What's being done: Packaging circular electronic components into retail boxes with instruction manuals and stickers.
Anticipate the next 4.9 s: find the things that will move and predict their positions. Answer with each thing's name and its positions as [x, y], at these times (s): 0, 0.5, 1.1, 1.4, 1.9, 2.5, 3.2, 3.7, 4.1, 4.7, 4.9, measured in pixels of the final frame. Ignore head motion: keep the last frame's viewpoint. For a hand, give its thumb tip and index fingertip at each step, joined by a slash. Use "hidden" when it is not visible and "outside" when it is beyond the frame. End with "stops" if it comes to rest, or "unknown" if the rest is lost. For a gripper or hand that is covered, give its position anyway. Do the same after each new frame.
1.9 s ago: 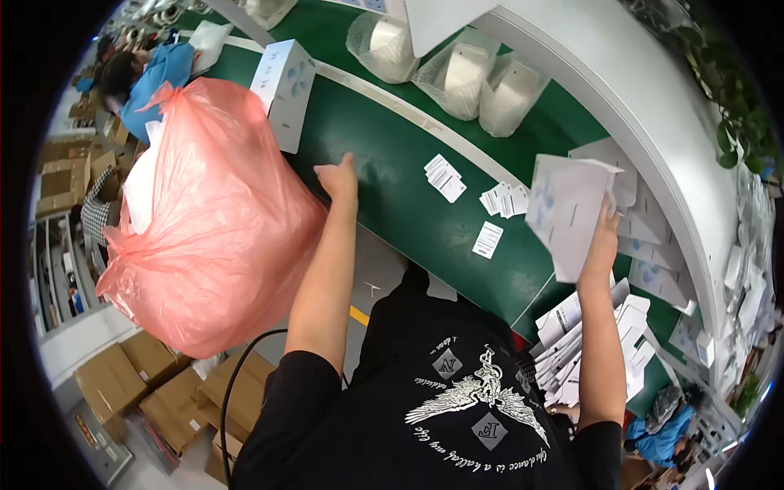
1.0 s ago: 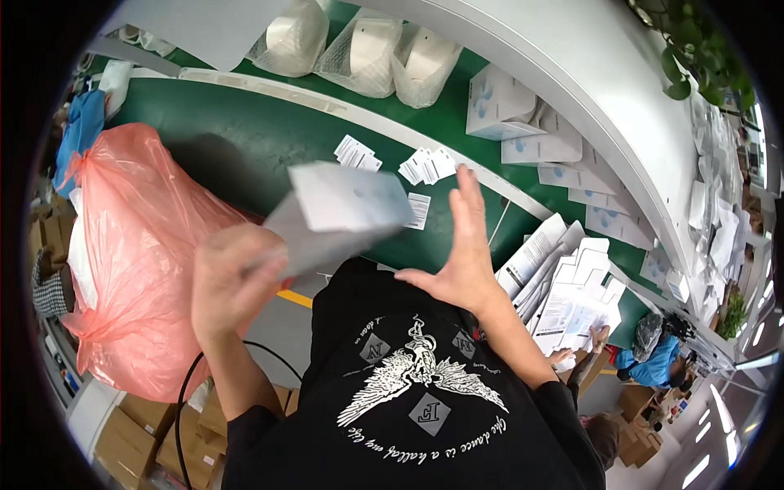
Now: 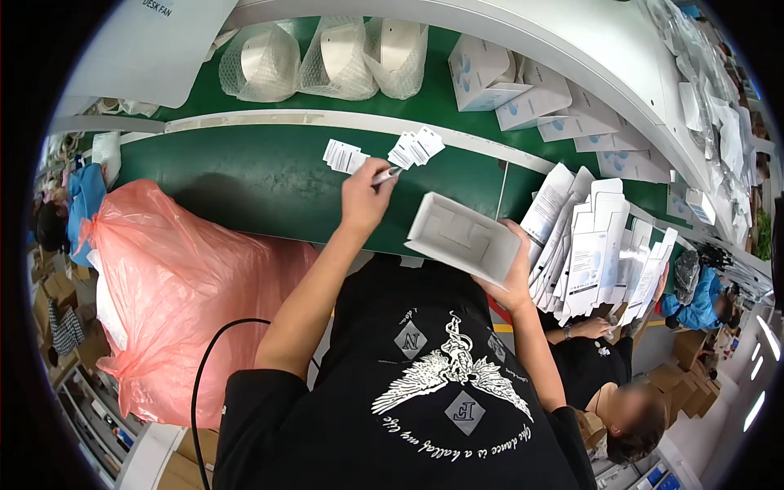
white retail fan box: [463, 239] [432, 212] [435, 217] [432, 260] [449, 128] [470, 74] [505, 70] stops
white retail fan box: [147, 49] [147, 49] [147, 49] [147, 49] [147, 49] [341, 250] [446, 247] [420, 248] stops
bubble-wrapped round fan: [397, 54] [397, 54] [459, 105] [464, 229] hidden hidden hidden hidden hidden hidden hidden
bubble-wrapped round fan: [339, 58] [339, 58] [339, 58] [339, 58] [339, 58] [339, 58] [339, 58] [339, 58] [429, 58] [438, 97] [445, 135]
small white instruction leaflet: [385, 175] [417, 205] [417, 205] hidden hidden hidden hidden hidden hidden hidden hidden
small stack of instruction leaflets: [344, 157] [344, 157] [344, 157] [344, 157] [344, 157] [344, 157] [349, 157] [359, 163] [354, 161] [343, 164] [337, 162]
left hand: [393, 180]/[390, 173] [395, 213]/[368, 165] [389, 217]/[379, 213] [398, 198]/[398, 189] [216, 86]/[125, 127] [279, 395]/[262, 376] [345, 170]/[341, 156] [354, 172]/[350, 148] [339, 170]/[333, 152] [328, 176]/[311, 157] [321, 169]/[295, 148]
right hand: [471, 268]/[508, 222] [467, 138]/[455, 113] [461, 124]/[496, 87] [502, 278]/[475, 233] [476, 120]/[460, 89] [473, 37]/[477, 21] [466, 234]/[465, 213] [444, 206]/[448, 187] [380, 32]/[412, 3] [420, 89]/[446, 46] [445, 135]/[476, 86]

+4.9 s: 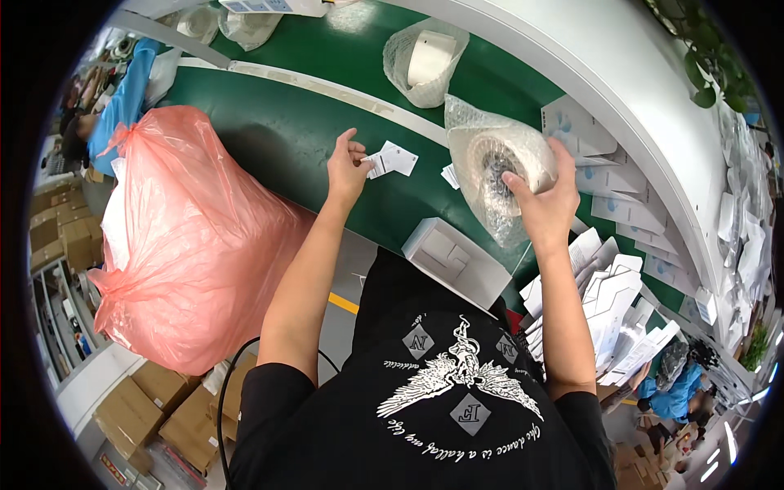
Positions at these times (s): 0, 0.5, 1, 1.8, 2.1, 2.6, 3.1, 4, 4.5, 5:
white retail fan box: [456, 262] [456, 262] [456, 262] [456, 262] [456, 262] [456, 262] [456, 262] [429, 277] [562, 162] [565, 151]
bubble-wrapped round fan: [500, 169] [530, 223] [537, 253] [549, 272] [554, 279] [542, 279] [562, 289] hidden hidden hidden
small stack of instruction leaflets: [392, 159] [397, 155] [394, 154] [404, 148] [411, 153] [393, 153] [396, 153] stops
small white instruction leaflet: hidden hidden hidden hidden hidden [388, 130] [427, 164] hidden hidden hidden
left hand: [374, 161]/[356, 131] [359, 156]/[345, 133] [378, 160]/[383, 149] [401, 151]/[398, 135] [400, 148]/[396, 135] [385, 154]/[379, 141] [416, 168]/[415, 160] [417, 228]/[413, 224] [450, 298]/[445, 292] [451, 97]/[354, 80]
right hand: [511, 174]/[552, 140] [545, 240]/[582, 216] [550, 273]/[588, 253] [559, 293]/[596, 285] [560, 296]/[599, 290] [546, 295]/[586, 291] [569, 310]/[608, 312] [436, 276]/[422, 238] [576, 159]/[581, 150] [611, 170]/[618, 161]

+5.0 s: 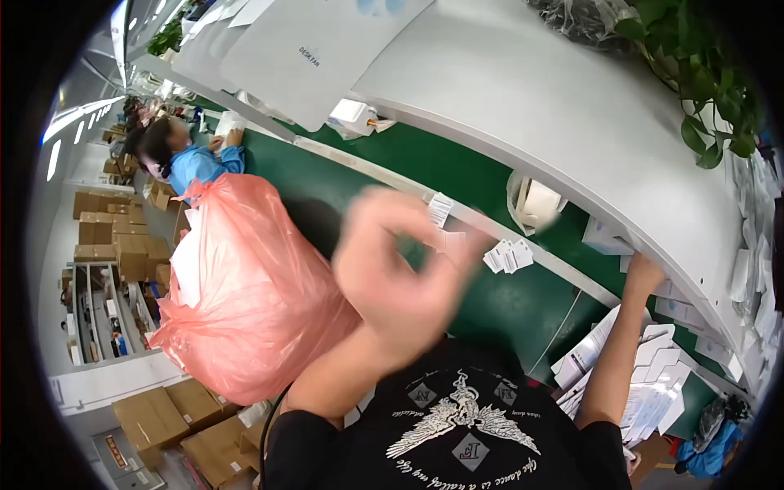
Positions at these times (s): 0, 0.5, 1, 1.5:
white retail fan box: [608, 235] [634, 246] stops
white retail fan box: [318, 55] [256, 153] [503, 337] [501, 341]
bubble-wrapped round fan: [535, 202] [559, 207] [573, 210] [590, 372]
left hand: [454, 248]/[396, 228] [130, 262]/[126, 239] [477, 325]/[473, 318] [472, 245]/[473, 241]
right hand: [650, 251]/[657, 241] [570, 210]/[596, 192] [571, 201]/[599, 182] [597, 391]/[629, 387]

